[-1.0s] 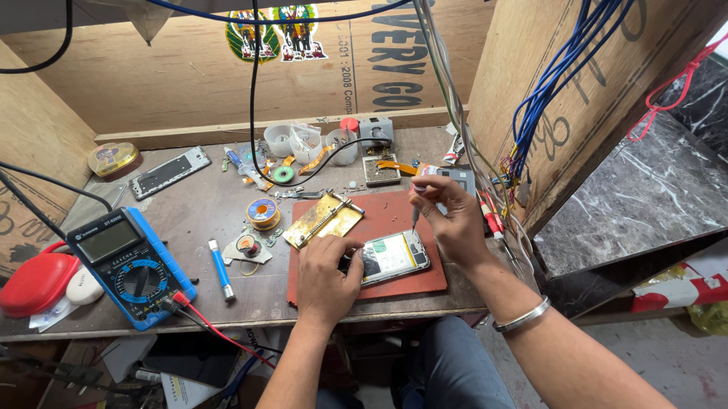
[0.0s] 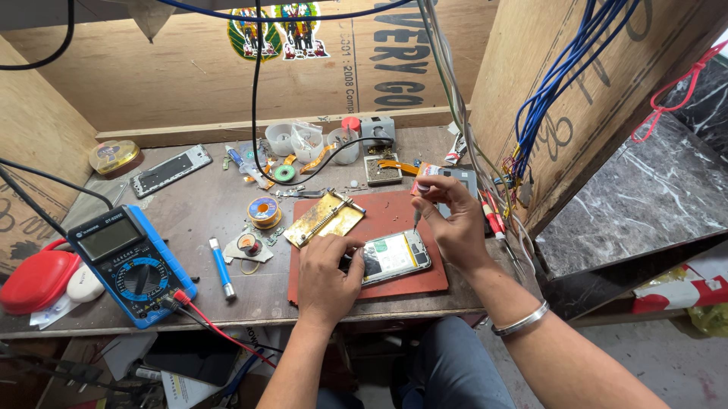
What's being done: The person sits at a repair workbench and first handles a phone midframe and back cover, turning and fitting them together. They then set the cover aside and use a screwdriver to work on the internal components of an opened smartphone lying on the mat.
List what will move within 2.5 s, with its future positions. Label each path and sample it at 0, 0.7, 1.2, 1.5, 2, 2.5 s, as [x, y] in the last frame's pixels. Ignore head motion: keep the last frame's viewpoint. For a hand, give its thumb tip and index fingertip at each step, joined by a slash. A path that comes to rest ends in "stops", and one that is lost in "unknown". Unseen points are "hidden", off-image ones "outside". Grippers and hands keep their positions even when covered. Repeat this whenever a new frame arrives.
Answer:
small silver precision screwdriver: [419, 208] [424, 197] [421, 191] [423, 189] [422, 196] [413, 201]
right hand: [414, 201]/[417, 180] [415, 219]/[431, 167] [412, 202]/[414, 175] [415, 193]/[417, 189] [417, 208]/[441, 156] [410, 215]/[419, 167]

